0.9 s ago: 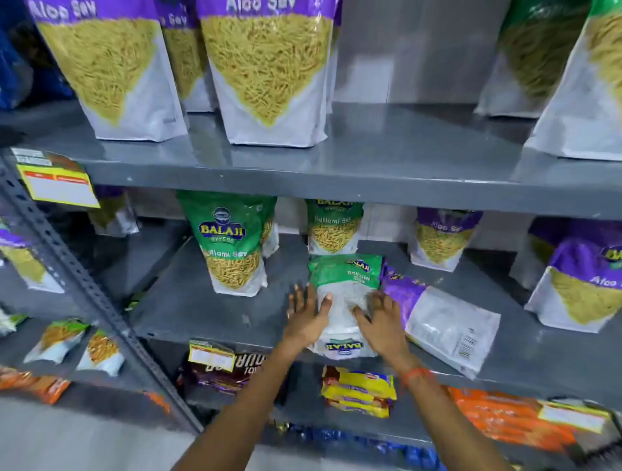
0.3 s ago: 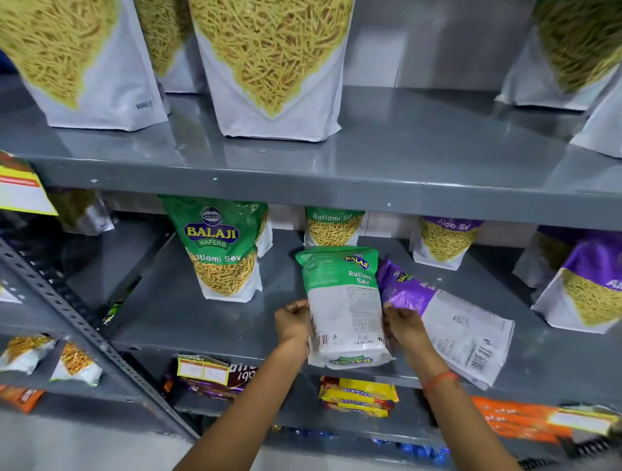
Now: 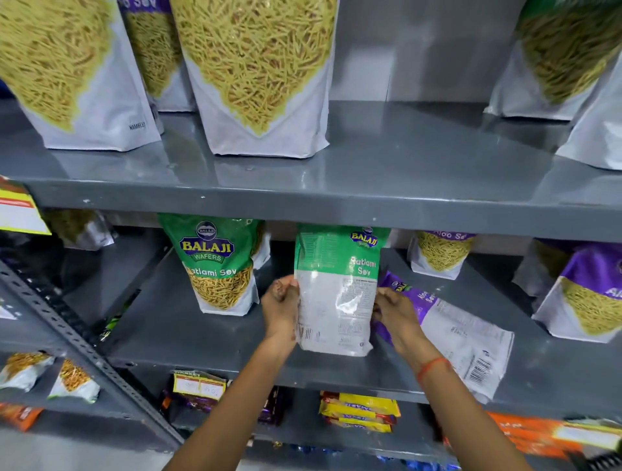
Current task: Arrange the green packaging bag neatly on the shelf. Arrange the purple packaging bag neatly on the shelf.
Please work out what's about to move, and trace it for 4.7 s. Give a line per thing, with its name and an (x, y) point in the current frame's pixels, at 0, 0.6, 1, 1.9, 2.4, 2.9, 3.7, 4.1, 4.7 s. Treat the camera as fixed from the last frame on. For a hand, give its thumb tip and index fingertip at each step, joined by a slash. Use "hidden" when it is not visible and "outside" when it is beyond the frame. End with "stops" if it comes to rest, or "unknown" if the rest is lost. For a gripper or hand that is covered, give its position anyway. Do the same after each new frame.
green Balaji Ratlami Sev bag: (337, 288) (341, 274) (336, 275) (327, 268) stops
purple Balaji Aloo Sev bag: (449, 333) (449, 333) (449, 333) (449, 333) (430, 332) (441, 328) (472, 282) (460, 281) (488, 275)
left hand: (295, 287)/(302, 282) (349, 308)/(325, 290) (332, 297)/(313, 282) (293, 280)/(298, 273) (374, 331)/(374, 333) (432, 359)/(444, 355) (508, 323)/(458, 299) (460, 318)/(445, 291) (536, 311)/(492, 268)
right hand: (375, 298)/(365, 294) (357, 305)/(353, 305) (368, 302)/(366, 289) (354, 297)/(358, 284) (416, 303)/(426, 291) (480, 318)/(473, 318) (484, 340)/(485, 323) (472, 325)/(489, 299) (545, 308)/(563, 280)

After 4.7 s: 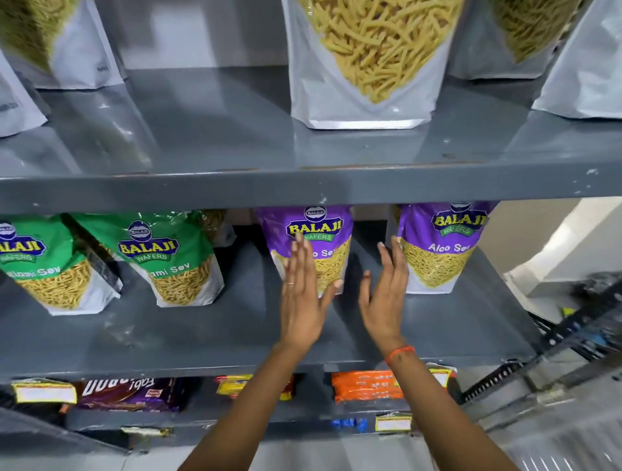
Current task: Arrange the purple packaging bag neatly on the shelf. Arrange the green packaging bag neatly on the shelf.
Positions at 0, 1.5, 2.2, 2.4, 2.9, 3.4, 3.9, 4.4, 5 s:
green Balaji Ratlami Sev bag: (165, 257) (165, 257) (165, 257) (165, 257) (165, 257) (165, 257) (167, 288) (145, 301) (122, 304)
purple Balaji Aloo Sev bag: (311, 248) (311, 248) (329, 280) (330, 282) (329, 286) stops
left hand: (340, 275)/(301, 238) (390, 292)/(340, 259) (313, 347)/(297, 309) (314, 349)/(299, 310) (318, 351)/(290, 305) (150, 290)/(114, 279) (153, 346)/(144, 310) (126, 332)/(124, 313) (37, 312)/(31, 280)
right hand: (370, 269)/(382, 241) (440, 303)/(457, 264) (346, 332)/(347, 313) (343, 332)/(345, 311) (353, 330)/(365, 300) (195, 298)/(221, 258) (190, 349)/(201, 316) (175, 344)/(181, 324) (39, 344)/(59, 308)

